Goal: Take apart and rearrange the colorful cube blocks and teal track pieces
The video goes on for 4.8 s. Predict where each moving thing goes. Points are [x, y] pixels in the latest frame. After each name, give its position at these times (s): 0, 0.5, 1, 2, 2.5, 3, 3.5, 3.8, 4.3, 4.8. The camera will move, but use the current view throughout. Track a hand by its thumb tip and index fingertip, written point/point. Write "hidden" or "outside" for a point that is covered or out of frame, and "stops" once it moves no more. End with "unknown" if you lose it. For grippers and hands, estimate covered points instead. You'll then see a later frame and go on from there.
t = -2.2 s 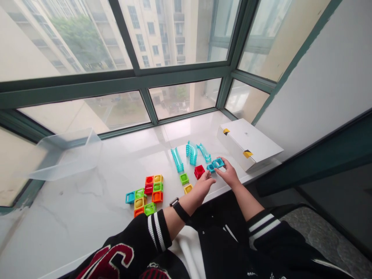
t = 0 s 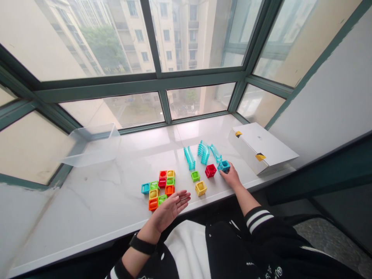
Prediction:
green cube block: [162, 200] [162, 200] [162, 200] [162, 200] [165, 204] [170, 202] [179, 188] [180, 187] [184, 190] [191, 181]
left hand: [179, 196]/[186, 191] [188, 194]/[191, 188] [191, 191]/[196, 187] [165, 187]/[165, 180] [168, 186]/[166, 185] [165, 187]/[167, 185] [166, 190]/[167, 186] [173, 186]/[173, 181] [178, 185]/[181, 180] [191, 189]/[187, 177]
right hand: [220, 170]/[224, 162] [226, 179]/[227, 173] [206, 194]/[202, 189] [185, 187]/[178, 185] [171, 208]/[167, 204] [176, 204]/[173, 204] [185, 193]/[182, 192] [187, 193]/[183, 193] [187, 197]/[184, 179] [194, 187]/[190, 174]

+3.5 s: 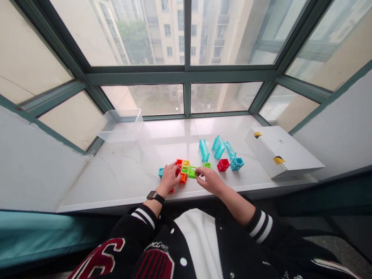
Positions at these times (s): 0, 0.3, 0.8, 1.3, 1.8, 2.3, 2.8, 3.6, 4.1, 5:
green cube block: [192, 172] [194, 171] [198, 174] [205, 168] [216, 160] [211, 161] [208, 164] stops
left hand: [179, 174]/[180, 171] [187, 169]/[187, 166] [193, 168]/[195, 166] [204, 175]/[201, 164] [208, 170]/[206, 158] [207, 172]/[205, 162] [208, 171]/[207, 164] stops
right hand: [198, 178]/[195, 176] [200, 178]/[196, 177] [200, 181]/[199, 165] [207, 173]/[205, 161] [221, 163]/[216, 156] [214, 164]/[211, 156] [212, 166]/[208, 161] stops

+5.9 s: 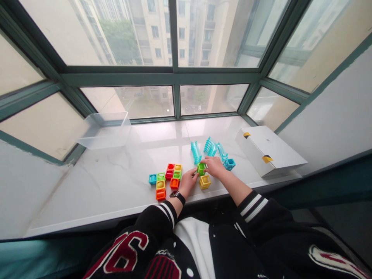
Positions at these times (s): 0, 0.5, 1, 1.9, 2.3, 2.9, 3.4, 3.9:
orange cube block: [175, 184] [175, 184] [175, 184] [175, 184] [175, 184] [175, 184] [175, 184] [180, 190]
left hand: [199, 173]/[200, 167] [199, 173]/[199, 167] [192, 171]/[194, 164] [151, 180]/[152, 178] [153, 181]/[155, 178] [163, 187]/[164, 182] [170, 184]/[176, 178] [172, 184]/[176, 181]
right hand: [204, 170]/[201, 163] [204, 170]/[200, 163] [204, 170]/[201, 163] [205, 168]/[202, 162] [205, 184]/[201, 178] [197, 182]/[194, 178] [177, 195]/[175, 188] [183, 192]/[182, 192]

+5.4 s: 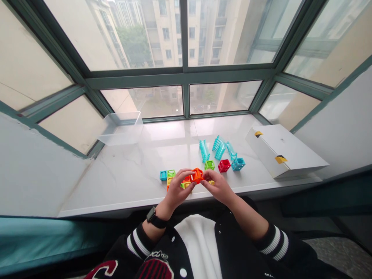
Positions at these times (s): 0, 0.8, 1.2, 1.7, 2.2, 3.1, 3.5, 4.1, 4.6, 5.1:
orange cube block: [197, 175] [237, 169] [229, 178] [227, 181] stops
left hand: [195, 182]/[195, 174] [176, 173]/[179, 172] [165, 175]/[167, 174] [166, 177]/[167, 176] [165, 178]/[167, 177] [164, 179]/[165, 178] [164, 179]/[165, 178] [166, 180]/[166, 178] [163, 179]/[167, 170] [166, 178]/[172, 173]
right hand: [201, 180]/[202, 179] [230, 174]/[239, 163] [225, 181]/[231, 174] [223, 183]/[229, 176] [223, 183]/[229, 175] [225, 168]/[224, 160] [227, 167]/[224, 162] [225, 165]/[223, 160] [192, 180]/[187, 178] [179, 191]/[176, 184]

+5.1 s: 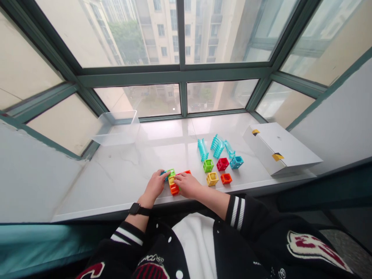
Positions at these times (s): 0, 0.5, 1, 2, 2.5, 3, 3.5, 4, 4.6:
blue cube block: [164, 174] [164, 173] [159, 175] [214, 168] [254, 158] [242, 155] stops
left hand: [164, 178]/[171, 173] [166, 179]/[171, 173] [158, 176]/[154, 167] [212, 172]/[209, 167] [239, 163]/[234, 157] [240, 165]/[234, 154] [243, 166]/[241, 156] [238, 163]/[237, 152] [161, 169]/[162, 162]
right hand: [178, 191]/[175, 184] [181, 188]/[174, 182] [180, 192]/[172, 182] [212, 176]/[214, 160] [246, 164]/[253, 153] [237, 161]/[241, 151] stops

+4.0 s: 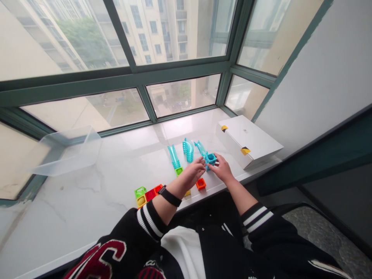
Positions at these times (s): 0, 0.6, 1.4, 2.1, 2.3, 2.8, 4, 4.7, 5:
green cube block: [140, 192] [140, 192] [140, 192] [141, 192] [138, 193] [120, 193] [175, 180] [186, 167] [181, 169]
left hand: [205, 170]/[206, 156] [118, 197]/[121, 186] [140, 201]/[139, 191] [142, 192]/[141, 189] [139, 192]/[137, 191] [116, 194]/[119, 192] [166, 175]/[170, 171] [180, 179]/[178, 167] [180, 178]/[179, 168]
right hand: [208, 164]/[211, 154] [209, 164]/[213, 154] [173, 194]/[165, 190] [152, 209]/[145, 204] [153, 210]/[144, 204] [154, 215]/[143, 204] [179, 187]/[177, 170] [189, 171]/[189, 160] [186, 173]/[183, 163]

